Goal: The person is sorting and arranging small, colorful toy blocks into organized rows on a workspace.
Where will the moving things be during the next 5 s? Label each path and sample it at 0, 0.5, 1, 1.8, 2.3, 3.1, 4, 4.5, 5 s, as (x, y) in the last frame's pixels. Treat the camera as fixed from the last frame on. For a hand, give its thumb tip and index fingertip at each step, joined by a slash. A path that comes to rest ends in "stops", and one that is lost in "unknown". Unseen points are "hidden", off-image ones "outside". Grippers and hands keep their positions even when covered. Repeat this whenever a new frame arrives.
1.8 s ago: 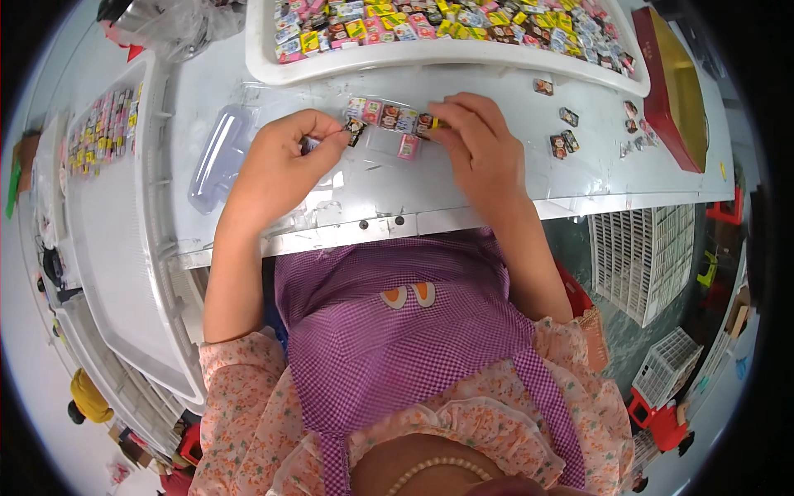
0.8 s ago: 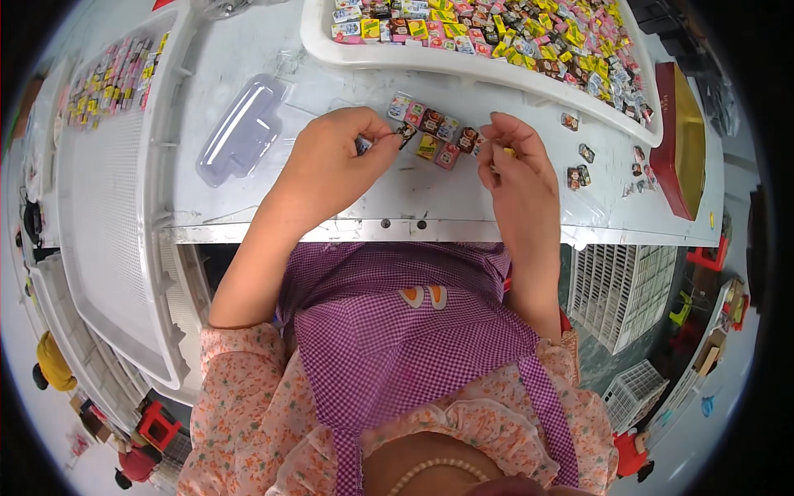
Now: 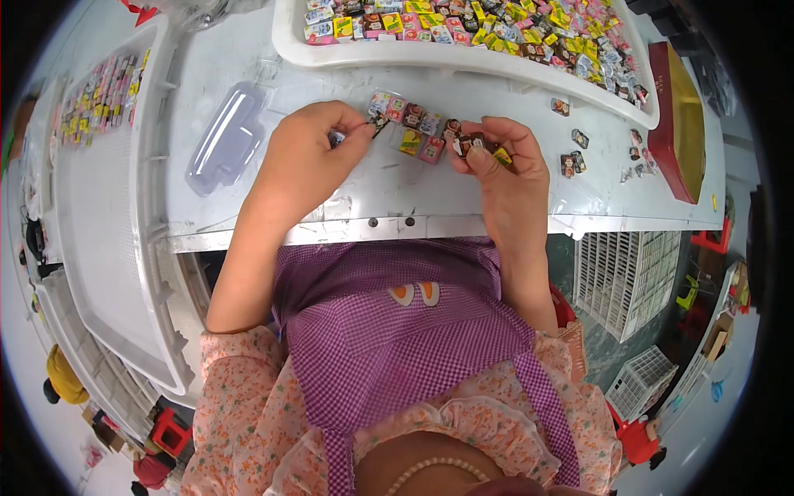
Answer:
clear blister tray for blocks: (421, 128) (421, 128) (421, 128) (421, 128) (421, 128) (421, 128) (422, 110) (342, 118) (361, 117)
clear blister tray for blocks: hidden hidden hidden hidden (566, 195) (566, 195) (566, 195) (566, 195) (546, 188)
black toy block: (378, 123) (390, 96) (353, 84) (338, 77) (342, 79) (339, 85) (345, 78) (295, 58) (361, 97)
handful of toy blocks: (336, 138) (367, 156) (328, 140) (318, 134) (320, 137) (319, 141) (321, 137) (285, 124) (331, 154)
yellow toy block: (501, 156) (488, 150) (474, 144) (489, 137) (394, 147) hidden hidden hidden hidden
left hand: (365, 134)/(356, 133) (364, 103)/(392, 117) (330, 91)/(345, 102) (316, 86)/(333, 98) (317, 88)/(333, 97) (315, 94)/(327, 104) (320, 87)/(336, 98) (268, 82)/(288, 86) (343, 105)/(339, 111)
right hand: (469, 150)/(475, 121) (408, 148)/(409, 118) (459, 155)/(466, 124) (479, 142)/(486, 110) (399, 158)/(388, 124) (400, 162)/(387, 139) (387, 181)/(392, 102) (337, 177)/(326, 114) (514, 179)/(532, 147)

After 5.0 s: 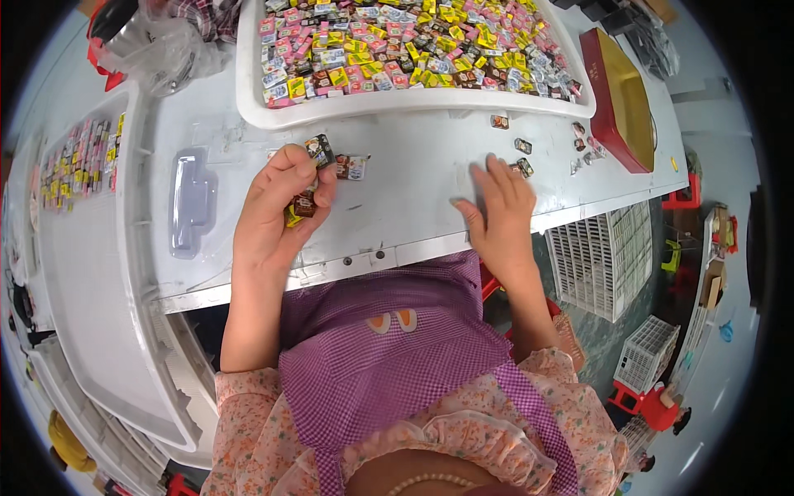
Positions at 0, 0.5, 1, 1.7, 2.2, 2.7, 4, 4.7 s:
clear blister tray for blocks: (499, 198) (446, 179) (428, 187) (438, 194) stops
black toy block: (319, 151) (359, 123) (350, 122) (421, 168) (493, 175) (461, 199) stops
black toy block: (525, 167) (525, 167) (525, 167) (525, 167) (525, 167) (525, 167) (522, 162) (481, 178)
handful of toy blocks: (300, 206) (308, 192) hidden hidden (382, 198) (384, 205) (406, 168) hidden
left hand: (305, 161)/(302, 166) (317, 144)/(319, 146) (337, 152)/(354, 118) (387, 182)/(394, 157) (411, 196)/(415, 166) (402, 168)/(415, 164) (423, 179)/(426, 159) (419, 207)/(429, 182)
right hand: (469, 197)/(479, 164) (425, 191)/(435, 153) (441, 189)/(440, 156) (439, 177)/(435, 147) (484, 189)/(478, 162) (453, 213)/(455, 188) (517, 173)/(523, 156) (467, 201)/(476, 181)

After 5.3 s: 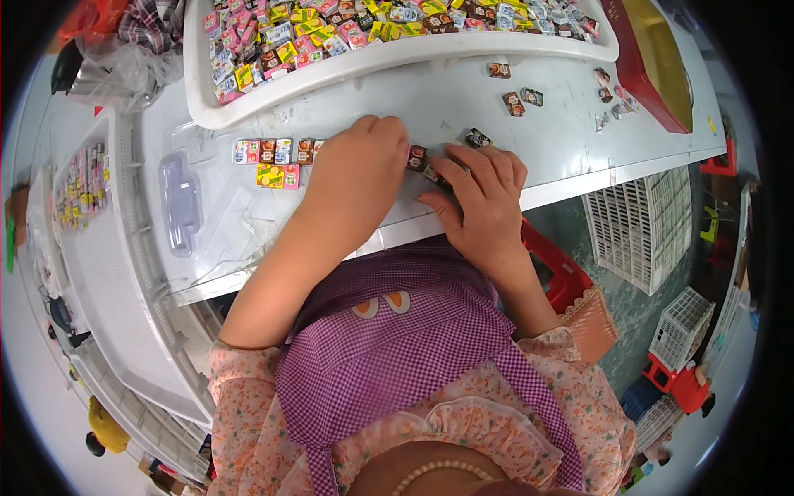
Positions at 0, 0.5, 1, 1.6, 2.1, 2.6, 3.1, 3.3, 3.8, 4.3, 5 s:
clear blister tray for blocks: (412, 160) (407, 152) stops
pink toy block: hidden hidden hidden hidden (360, 41) (357, 71) (390, 120) (395, 118) (389, 122) stops
yellow toy block: hidden hidden hidden hidden hidden hidden hidden hidden hidden (387, 27) (382, 110)
left hand: (399, 143)/(396, 143) (362, 127)/(379, 90) (393, 147)/(441, 99) (408, 112)/(444, 78) (349, 38)/(357, 24) (346, 90)/(343, 64) (387, 133)/(385, 116) (389, 134)/(388, 119) (373, 87)/(385, 67) (381, 45)/(373, 39) (369, 123)/(377, 105)
right hand: (424, 197)/(438, 162) (430, 177)/(424, 150) (430, 176)/(429, 147) (429, 178)/(432, 148) (428, 177)/(429, 148) (427, 177)/(429, 145) (403, 173)/(404, 137) (405, 172)/(408, 136) (406, 172)/(413, 131) (405, 173)/(413, 135) (403, 176)/(406, 144)

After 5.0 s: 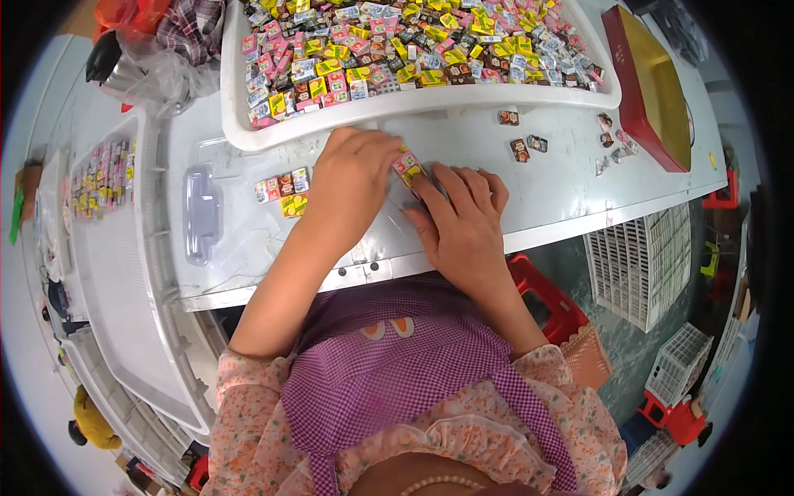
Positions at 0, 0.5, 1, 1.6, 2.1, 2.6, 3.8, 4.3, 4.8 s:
yellow toy block: hidden hidden hidden hidden (348, 47) (398, 184) (424, 186) (407, 195) (409, 202)
yellow toy block: hidden hidden hidden hidden (450, 24) (438, 194) (419, 210) stops
brown toy block: hidden hidden hidden hidden hidden hidden hidden (517, 182) (490, 184)
left hand: (386, 160)/(395, 143) (395, 203)/(398, 150) (395, 209)/(401, 151) (364, 75)/(377, 54) (354, 56)/(351, 46) (391, 194)/(393, 173) (411, 204)/(411, 190) (397, 206)/(399, 200) (394, 216)/(394, 210)
right hand: (414, 212)/(419, 183) (404, 229)/(414, 166) (410, 241)/(416, 164) (434, 68)/(436, 42) (460, 40)/(456, 29) (444, 199)/(438, 182) (439, 188)/(434, 178) (513, 170)/(502, 144) (475, 189)/(477, 148)

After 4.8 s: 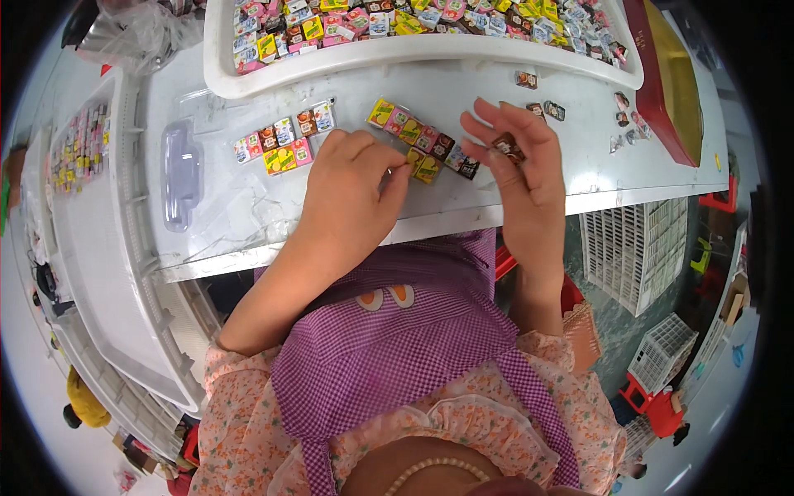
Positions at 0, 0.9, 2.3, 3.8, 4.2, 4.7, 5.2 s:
clear blister tray for blocks: (285, 138) (285, 138) (285, 138) (285, 138) (285, 138) (285, 138) (306, 121)
clear blister tray for blocks: (423, 144) (418, 139) (429, 147) (104, 136) (124, 122) (103, 137) (103, 137)
yellow toy block: (381, 113) (381, 113) hidden (85, 115) hidden hidden hidden
left hand: (396, 174)/(396, 168) (356, 155)/(362, 139) (399, 114)/(389, 87) (85, 103)/(91, 102) (124, 78)/(130, 77) (138, 95)/(142, 71) (326, 173)/(323, 119)
right hand: (491, 151)/(496, 107) (403, 161)/(397, 140) (454, 187)/(469, 130) (470, 191)/(489, 139) (472, 193)/(486, 144) (463, 188)/(474, 143) (480, 166)/(486, 128)

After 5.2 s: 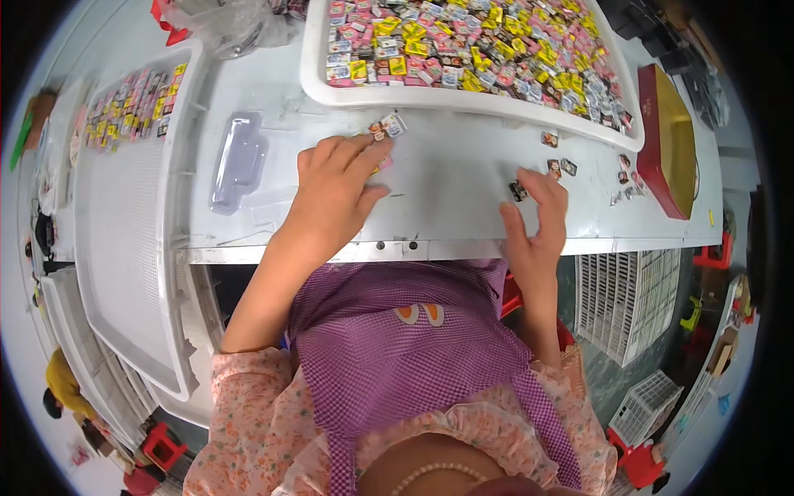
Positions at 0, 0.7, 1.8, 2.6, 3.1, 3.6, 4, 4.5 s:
clear blister tray for blocks: (367, 144) (361, 152) (412, 172) (410, 175) (417, 179) (414, 180) (417, 178) (417, 186)
black toy block: (517, 190) (517, 190) (517, 190) (517, 190) (517, 190) (517, 190) (522, 191) (411, 135)
yellow toy block: (348, 171) (361, 172) hidden hidden hidden hidden (420, 193) hidden
left hand: (375, 192)/(384, 145) (332, 159)/(332, 134) (397, 229)/(404, 185) (395, 231)/(399, 192) (418, 227)/(416, 154) (419, 224)/(414, 160) (420, 224)/(415, 158) (428, 225)/(418, 163)
right hand: (504, 207)/(514, 176) (384, 209)/(379, 162) (413, 171)/(422, 135) (421, 180)/(414, 151) (419, 186)/(417, 156) (449, 180)/(446, 156) (516, 200)/(521, 180) (420, 145)/(415, 128)

